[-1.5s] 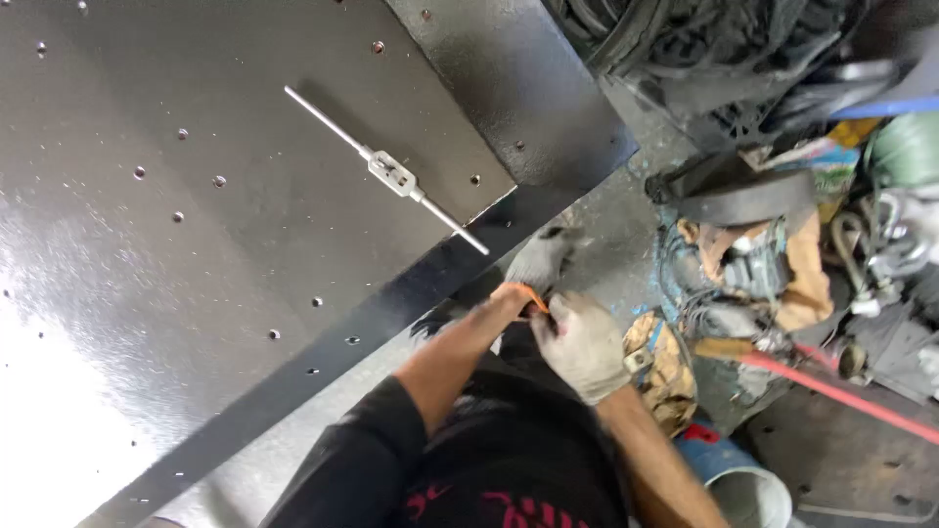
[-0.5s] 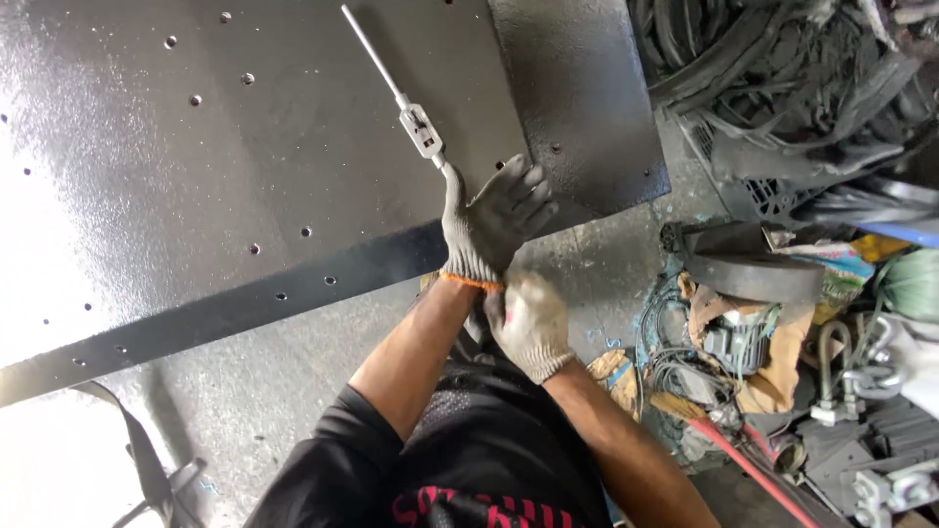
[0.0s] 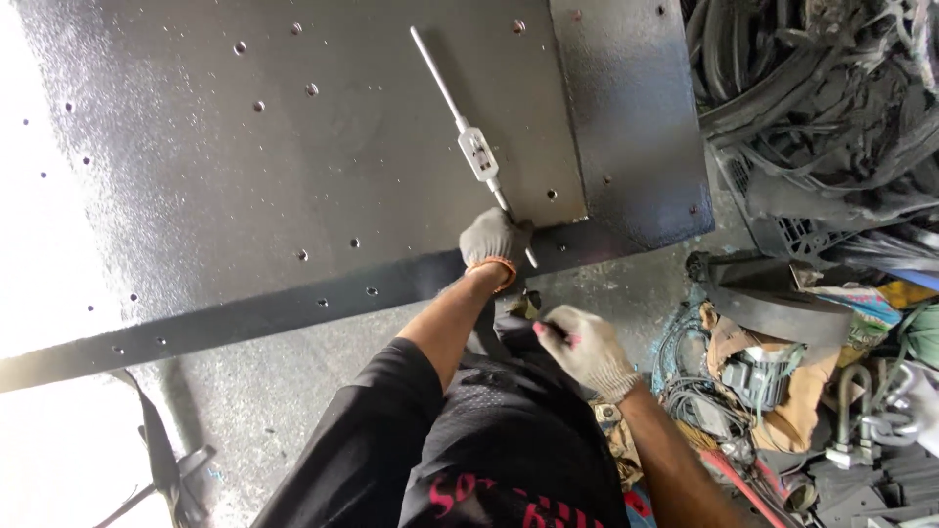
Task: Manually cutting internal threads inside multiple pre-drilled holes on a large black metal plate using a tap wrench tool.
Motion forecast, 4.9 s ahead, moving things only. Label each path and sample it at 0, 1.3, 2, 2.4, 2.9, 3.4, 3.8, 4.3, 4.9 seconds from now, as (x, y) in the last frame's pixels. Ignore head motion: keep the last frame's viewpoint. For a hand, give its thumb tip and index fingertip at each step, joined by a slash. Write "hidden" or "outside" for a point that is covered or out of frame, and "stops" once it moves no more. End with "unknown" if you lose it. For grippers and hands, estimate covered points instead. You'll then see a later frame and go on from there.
silver tap wrench with tap: (478, 154) (617, 240) (574, 296) (568, 292) (570, 291) (569, 290) (561, 276) (564, 290) (557, 275)
left hand: (520, 232)/(501, 236) (518, 288)/(516, 278) (478, 241)/(461, 189) (474, 234)/(462, 188) (476, 230)/(464, 190) (474, 230)/(461, 190) (471, 265)/(472, 251) (454, 280)/(460, 276) (522, 280)/(517, 281)
right hand: (537, 328)/(546, 329) (595, 237)/(603, 204) (556, 299)/(575, 268) (554, 296)/(569, 265) (557, 297)/(577, 267) (566, 268)/(566, 271) (584, 254)/(572, 259) (572, 264)/(572, 266) (580, 261)/(563, 267)

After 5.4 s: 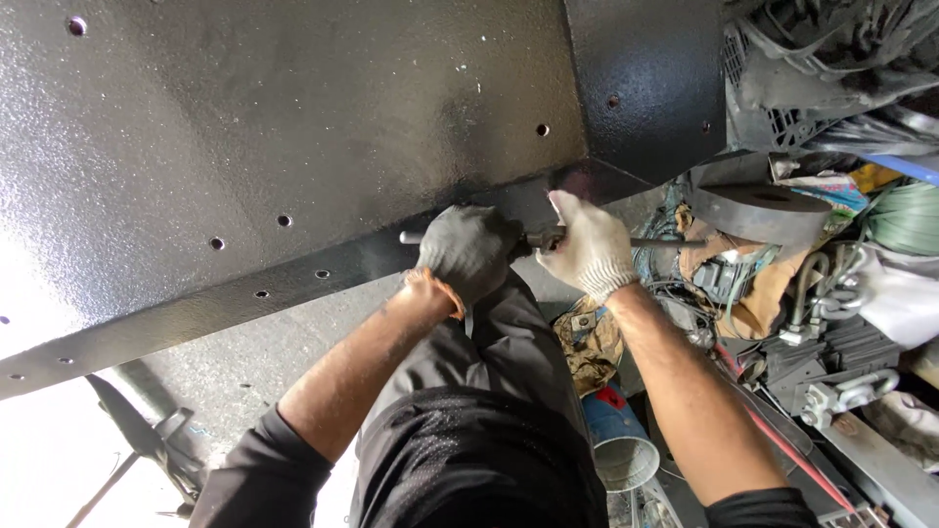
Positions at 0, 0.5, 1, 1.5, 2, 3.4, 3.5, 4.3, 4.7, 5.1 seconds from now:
silver tap wrench with tap: (555, 241) (586, 234) (575, 239) (582, 238) (576, 234) (556, 231) (553, 211) (567, 253) (583, 213) (584, 241)
left hand: (513, 246)/(514, 242) (514, 289)/(500, 280) (488, 230)/(468, 219) (420, 119)/(405, 97) (369, 160)/(335, 121) (350, 154)/(327, 119) (352, 155)/(329, 120) (361, 163)/(345, 137) (363, 163)/(343, 137) (388, 174)/(388, 144)
right hand: (546, 244)/(554, 200) (569, 211)/(569, 209) (594, 232)/(570, 250) (606, 260)/(607, 278) (460, 217)/(466, 248) (463, 242)/(463, 270) (460, 194)/(455, 239) (562, 286)/(568, 291) (480, 157)/(463, 213) (578, 275)/(609, 263)

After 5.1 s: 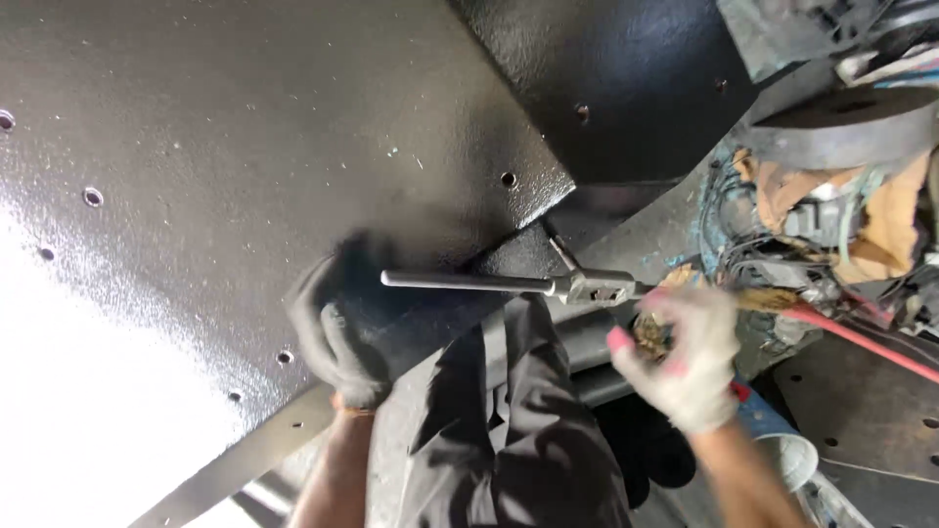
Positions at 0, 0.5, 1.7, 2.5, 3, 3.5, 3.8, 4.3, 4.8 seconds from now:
silver tap wrench with tap: (599, 287) hidden (581, 276) (584, 293) (561, 283) (557, 299) (582, 276) (582, 280) (576, 308)
left hand: (334, 308)/(336, 264) (549, 193)/(550, 184) (433, 108)/(485, 139) (438, 115)/(426, 106) (729, 153)/(734, 158) (628, 123)/(612, 117) (432, 366)/(438, 354) (541, 457)/(537, 441) (353, 391)/(359, 362)
right hand: (604, 334)/(640, 306) (433, 409)/(430, 407) (465, 457)/(478, 464) (595, 343)/(612, 334) (477, 442)/(468, 429) (512, 399)/(512, 399) (764, 162)/(750, 183) (509, 380)/(534, 382) (447, 312)/(444, 288)

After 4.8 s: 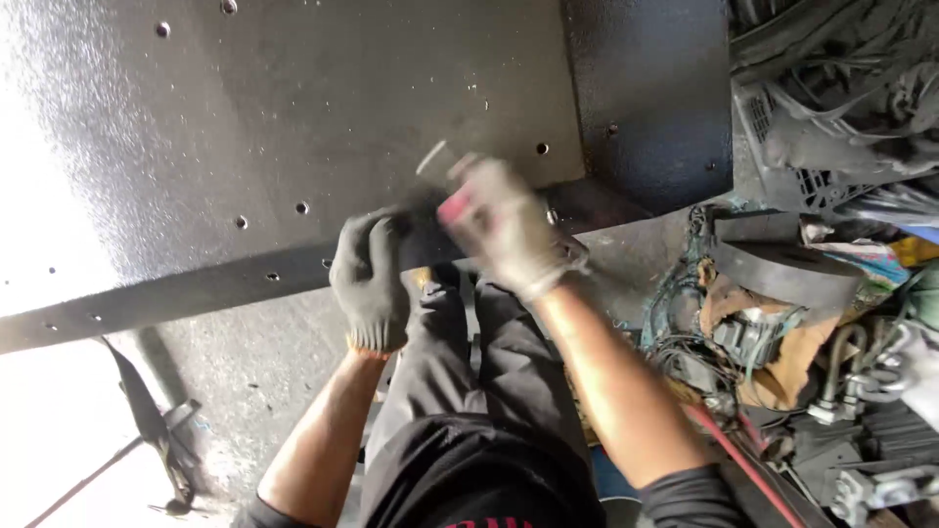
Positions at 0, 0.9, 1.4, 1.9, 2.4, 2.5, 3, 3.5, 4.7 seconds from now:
silver tap wrench with tap: (559, 252) (571, 242) (572, 250) (579, 241) (581, 238) (579, 238) (570, 234) (547, 245) (607, 317)
left hand: (384, 226)/(393, 214) (611, 173)/(617, 139) (517, 286)/(484, 298) (526, 332)/(508, 322) (550, 304)/(543, 306) (552, 305)/(548, 306) (614, 325)/(612, 317) (538, 337)/(545, 327) (522, 290)/(524, 290)
right hand: (468, 214)/(472, 199) (559, 266)/(568, 266) (526, 301)/(532, 295) (551, 239)/(557, 225) (555, 230)/(564, 230) (551, 234)/(560, 232) (543, 248)/(557, 224) (547, 247)/(550, 240) (579, 349)/(585, 330)

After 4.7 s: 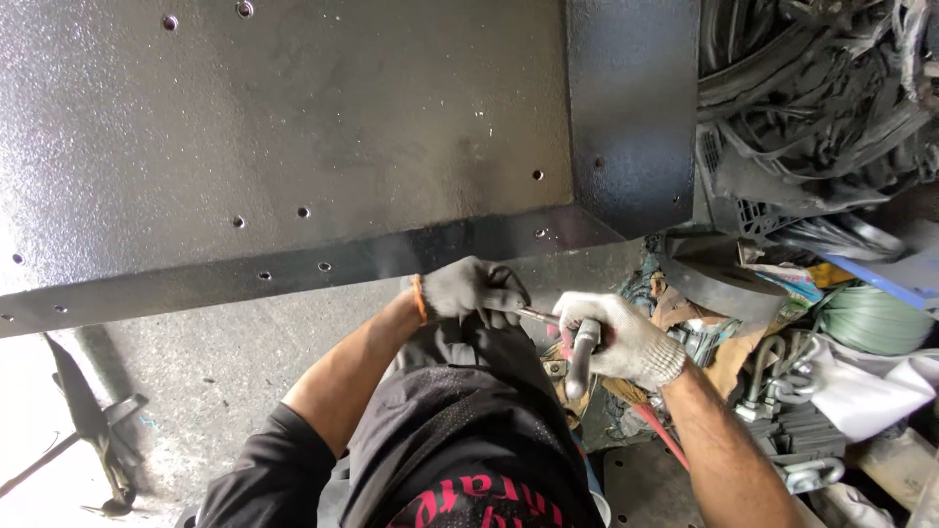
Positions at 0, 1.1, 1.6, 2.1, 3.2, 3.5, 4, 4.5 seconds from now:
silver tap wrench with tap: (590, 330) (557, 190) (573, 182) (554, 177) (557, 202) (551, 196) (564, 170) (536, 170)
left hand: (514, 302)/(514, 301) (422, 190)/(414, 157) (491, 232)/(493, 224) (549, 284)/(540, 291) (570, 286)/(573, 294) (557, 273)/(562, 285) (523, 231)/(530, 252) (506, 142)/(502, 120)
right hand: (565, 357)/(573, 341) (558, 211)/(547, 196) (541, 188)/(554, 183) (541, 199)/(540, 183) (553, 203)/(542, 198) (556, 211)/(545, 199) (533, 153)/(548, 165) (533, 203)/(538, 192)

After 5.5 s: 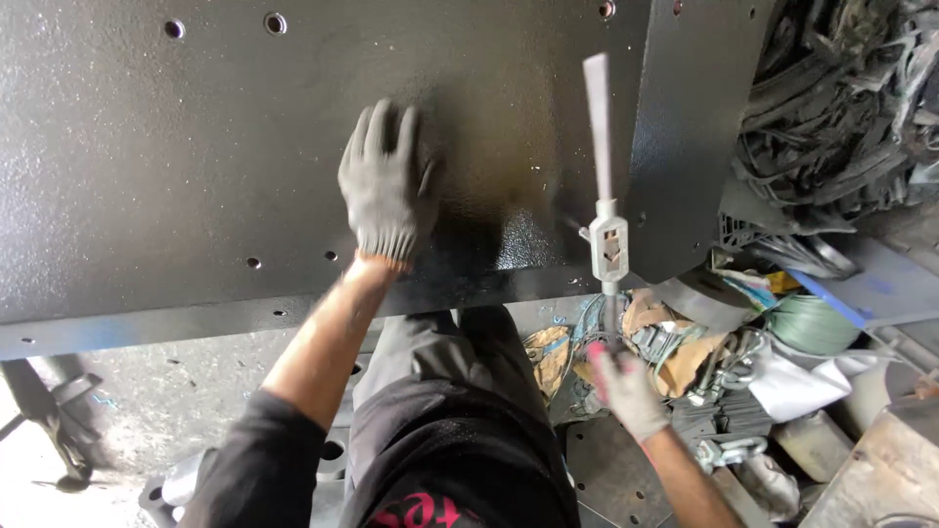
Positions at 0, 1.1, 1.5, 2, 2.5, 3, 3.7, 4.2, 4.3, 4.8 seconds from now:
silver tap wrench with tap: (609, 248) (611, 251) (606, 268) (617, 264) (600, 257) (616, 260) (592, 253) (605, 264) (607, 266) (593, 247)
left hand: (439, 167)/(413, 113) (436, 244)/(420, 201) (433, 247)/(420, 203) (434, 244)/(419, 202) (431, 241)/(418, 200) (428, 246)/(418, 200) stops
right hand: (592, 352)/(586, 365) (496, 320)/(470, 325) (681, 69)/(668, 85) (509, 280)/(482, 310) (629, 154)/(666, 166) (508, 217)/(472, 230) (660, 269)/(679, 287) (543, 119)/(516, 115) (548, 112)/(526, 121) (683, 254)/(709, 265)

